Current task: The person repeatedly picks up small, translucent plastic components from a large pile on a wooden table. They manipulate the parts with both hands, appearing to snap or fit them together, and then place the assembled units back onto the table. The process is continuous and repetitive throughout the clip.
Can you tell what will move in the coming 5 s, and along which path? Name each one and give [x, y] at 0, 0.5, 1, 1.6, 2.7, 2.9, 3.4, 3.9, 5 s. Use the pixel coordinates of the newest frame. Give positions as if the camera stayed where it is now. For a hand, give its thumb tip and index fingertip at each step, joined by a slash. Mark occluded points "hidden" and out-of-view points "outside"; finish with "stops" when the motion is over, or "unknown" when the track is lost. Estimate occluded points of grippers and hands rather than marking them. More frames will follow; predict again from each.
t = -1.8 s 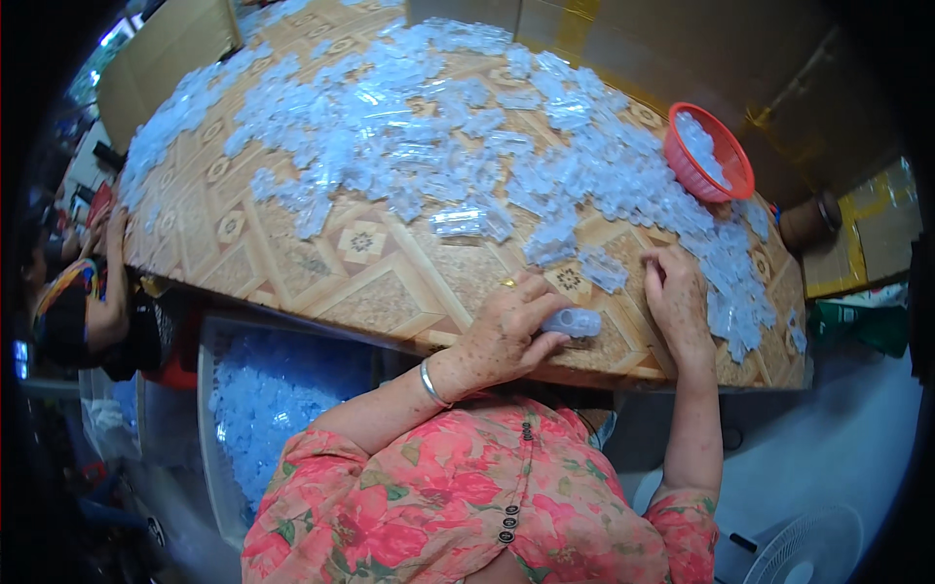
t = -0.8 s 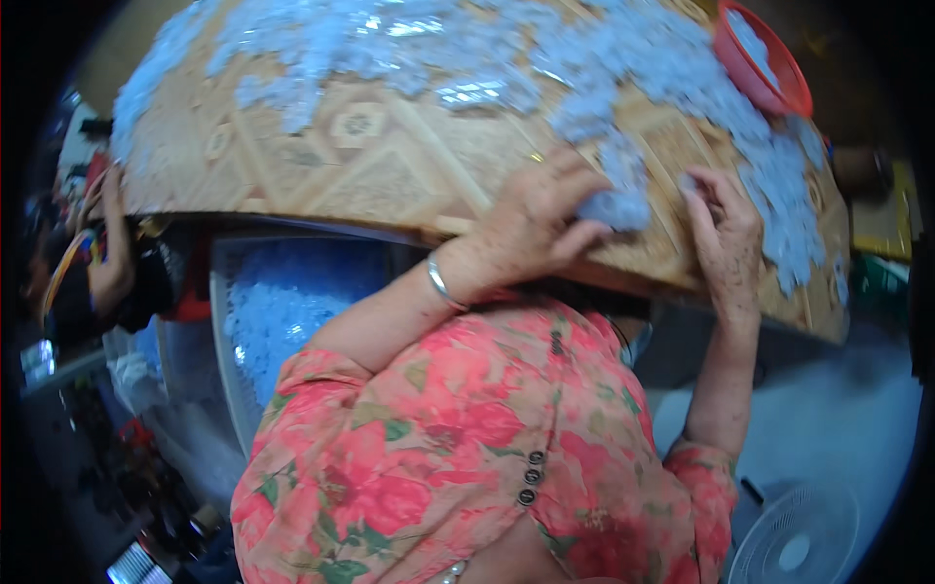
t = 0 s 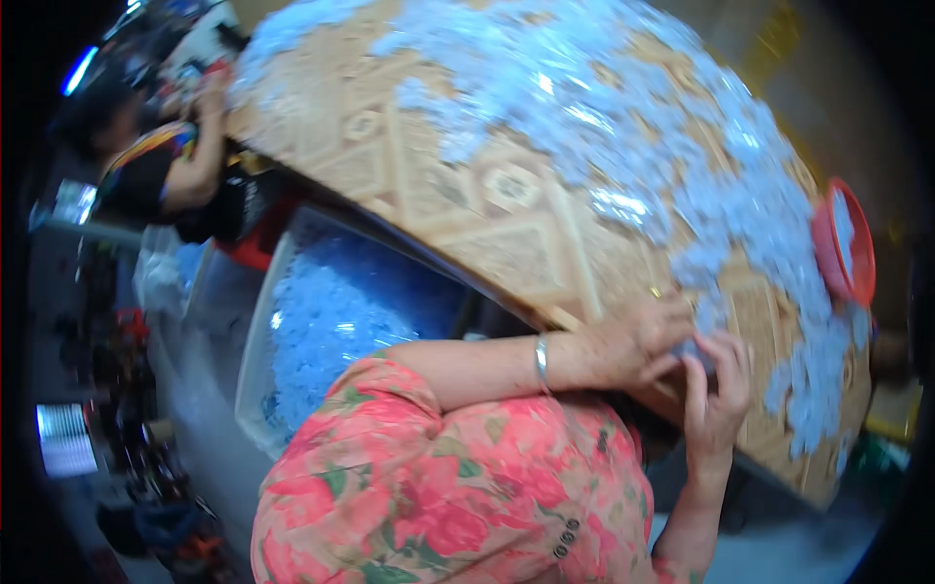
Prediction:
clear plastic shell half: [711, 310] [711, 310] [711, 310] [711, 310] [711, 310] [717, 309] [725, 325] [726, 327] [721, 333]
clear plastic shell half with hole: [697, 269] [697, 269] [697, 269] [697, 269] [697, 269] [697, 269] [701, 291] [696, 299] [701, 307]
clear plastic shell half with hole: hidden hidden hidden hidden hidden hidden [713, 274] [718, 283] [714, 295]
left hand: [672, 360]/[685, 337] [679, 351]/[684, 323] [691, 339]/[695, 332] [684, 349]/[692, 344] [396, 275]/[392, 258] [544, 273]/[554, 248] [677, 278]/[704, 265] [687, 302]/[705, 277] [688, 311]/[695, 282]
right hand: [692, 358]/[700, 339] [703, 354]/[716, 334] [695, 348]/[695, 337] [684, 347]/[690, 352] [699, 334]/[740, 314] [703, 332]/[736, 312] [715, 350]/[747, 326] [715, 351]/[746, 326] [704, 353]/[749, 304]

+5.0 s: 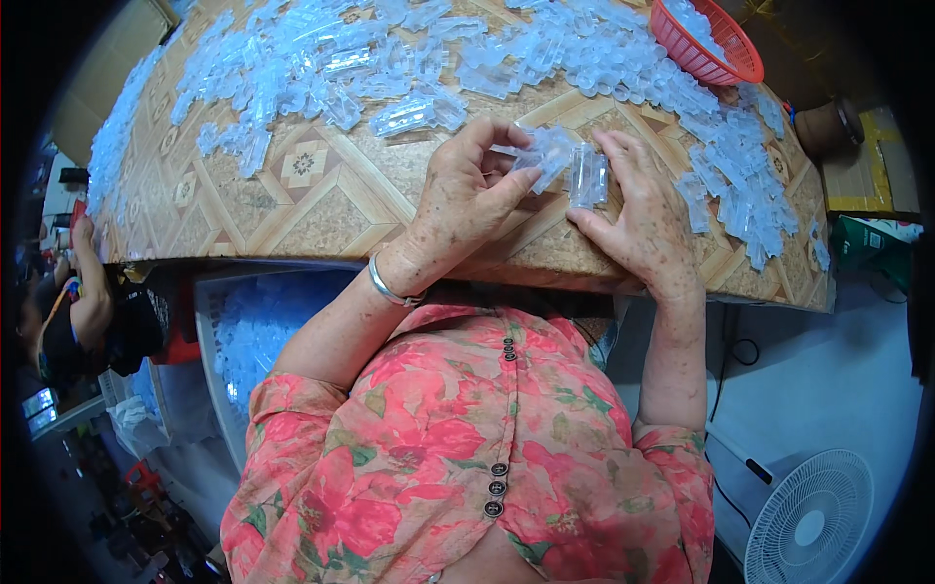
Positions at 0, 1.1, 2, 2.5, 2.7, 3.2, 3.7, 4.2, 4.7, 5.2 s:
clear plastic shell half: [589, 178] [589, 190] [583, 195] [583, 193] [582, 191] [570, 203] [562, 201] stops
clear plastic shell half with hole: [538, 162] [581, 185] [578, 191] [579, 190] [580, 188] [568, 199] [563, 199] stops
clear plastic shell half with hole: [552, 143] [512, 140] stops
small round plastic cap: hidden hidden hidden hidden hidden hidden hidden [636, 86] [611, 175] [562, 191]
left hand: [532, 174]/[526, 142] [565, 190]/[584, 150] [560, 204]/[585, 153] [562, 207]/[586, 152] [567, 213]/[584, 149] [555, 218]/[571, 170] [550, 219]/[558, 184] [557, 220]/[559, 182] stops
right hand: [582, 207]/[604, 133] [559, 230]/[617, 151] [546, 235]/[614, 157] [543, 233]/[615, 159] [544, 227]/[615, 159] [579, 224]/[591, 178] [597, 187]/[601, 154] [633, 91]/[640, 77] [611, 183]/[622, 171] [572, 210]/[577, 181]

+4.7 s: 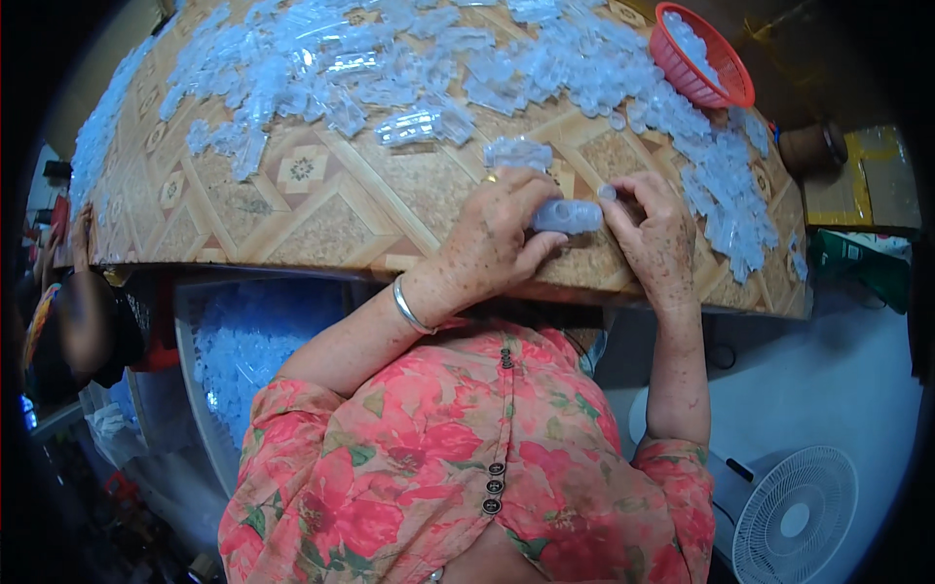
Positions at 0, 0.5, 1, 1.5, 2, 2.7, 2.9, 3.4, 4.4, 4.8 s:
clear plastic shell half with hole: [517, 153] [517, 153] [517, 153] [517, 153] [517, 153] [517, 153] [517, 153] [567, 168] [539, 125] [532, 155]
small round plastic cap: [608, 193] [566, 208] hidden hidden hidden hidden hidden hidden hidden hidden
left hand: [554, 238]/[558, 196] [553, 232]/[561, 193] [552, 230]/[554, 179] [570, 215]/[578, 207] [566, 220]/[580, 208] [243, 335]/[234, 324] [294, 305]/[294, 275] [550, 187]/[554, 155] [518, 161]/[509, 115] [527, 178]/[521, 129]
right hand: [608, 201]/[619, 189] [574, 226]/[581, 199] [581, 213]/[603, 176] [574, 208]/[575, 211] [567, 212]/[576, 218] [563, 185]/[580, 158] [542, 174]/[563, 137] [575, 202]/[584, 177] [570, 158]/[574, 114] [559, 182]/[565, 154]

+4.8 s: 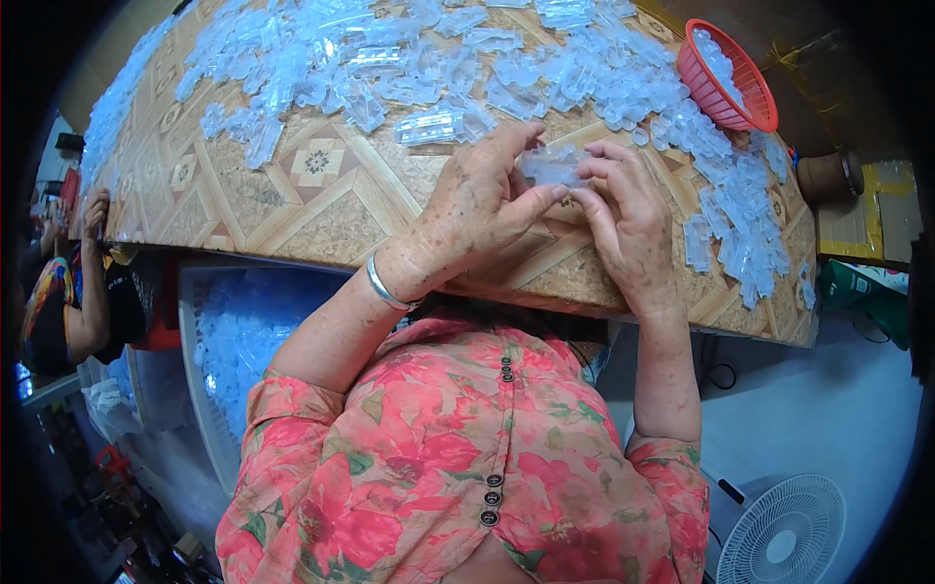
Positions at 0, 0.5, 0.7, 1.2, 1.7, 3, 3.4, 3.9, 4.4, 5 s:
clear plastic shell half with hole: [552, 166] [544, 157] [534, 154] [520, 161] [554, 183] [593, 205] [599, 227] [602, 232] [602, 231] [581, 246]
clear plastic shell half: [697, 244] [697, 244] [697, 244] [697, 244] [697, 244] [608, 226] [605, 228] [605, 232] [606, 231] [583, 247]
clear plastic shell half: hidden [570, 88] [570, 88] [582, 134] [579, 171] stops
left hand: [546, 189]/[543, 138] [550, 179]/[540, 140] [537, 169]/[529, 138] [486, 135]/[515, 145] [516, 155]/[554, 161] [577, 217]/[594, 173] [579, 234]/[599, 184] [586, 241]/[603, 190] [587, 253]/[605, 185] [563, 262]/[589, 216]
right hand: [578, 196]/[586, 168] [600, 160]/[607, 120] [581, 120]/[582, 87] [604, 169]/[603, 146] [687, 270]/[717, 254] [579, 259]/[621, 218] [571, 267]/[630, 187] [572, 266]/[633, 186] [564, 261]/[636, 189] [579, 264]/[602, 224]

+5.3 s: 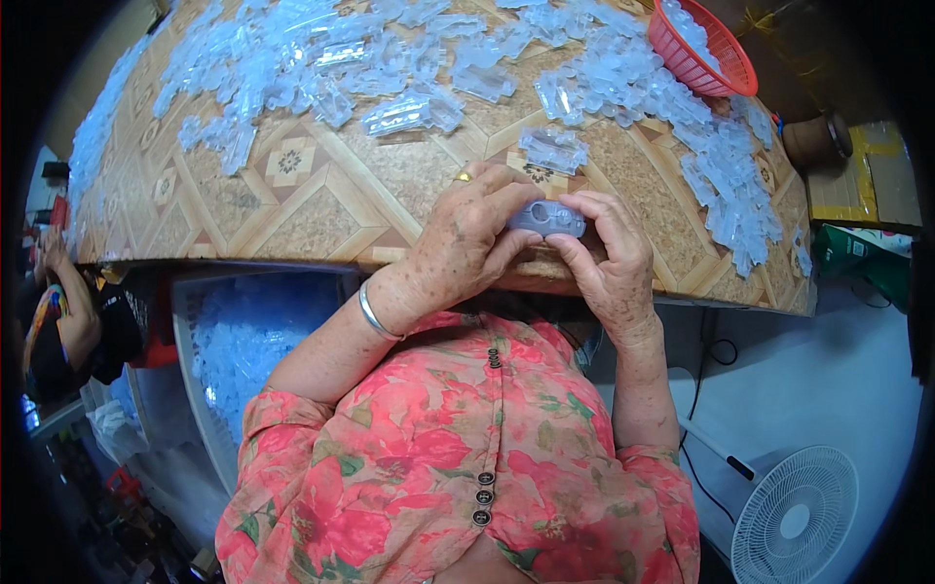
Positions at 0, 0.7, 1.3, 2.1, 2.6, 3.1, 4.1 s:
clear plastic shell half with hole: [546, 216] [547, 211] [549, 212] [545, 210] [553, 182] [598, 205] [588, 209]
clear plastic shell half: [546, 220] [547, 216] [550, 217] [546, 214] [555, 188] [602, 209] [592, 213]
small round plastic cap: hidden [632, 120] [630, 198] [551, 203] [632, 204] hidden hidden
left hand: [530, 233]/[541, 197] [537, 232]/[542, 193] [539, 230]/[542, 191] [537, 232]/[540, 189] [546, 209]/[541, 175] [571, 210]/[596, 173] [566, 220]/[587, 178]
right hand: [552, 240]/[569, 202] [629, 128]/[632, 110] [642, 208]/[638, 188] [566, 221]/[569, 195] [617, 218]/[640, 175] [559, 236]/[631, 158] [559, 248]/[619, 155]

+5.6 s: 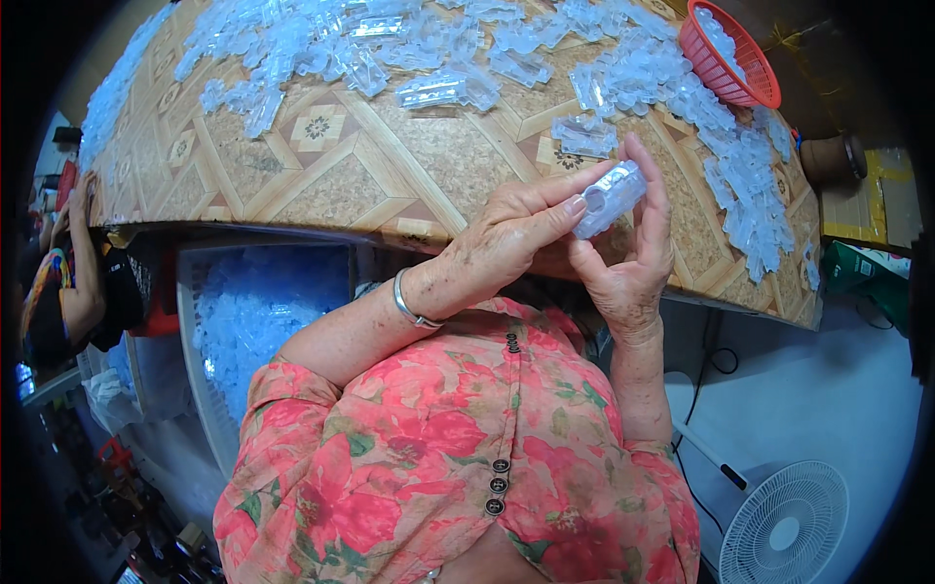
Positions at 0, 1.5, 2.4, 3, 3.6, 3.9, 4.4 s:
left hand: [584, 205]/[606, 166] [589, 225]/[607, 160] [585, 208]/[608, 171] [583, 223]/[603, 164] [580, 226]/[608, 167] [576, 218]/[602, 167] [572, 216]/[594, 169]
right hand: [575, 228]/[637, 149] [554, 229]/[632, 149] [562, 238]/[634, 157] [558, 236]/[622, 160] [562, 237]/[624, 160] [561, 232]/[619, 160] [550, 231]/[615, 157]

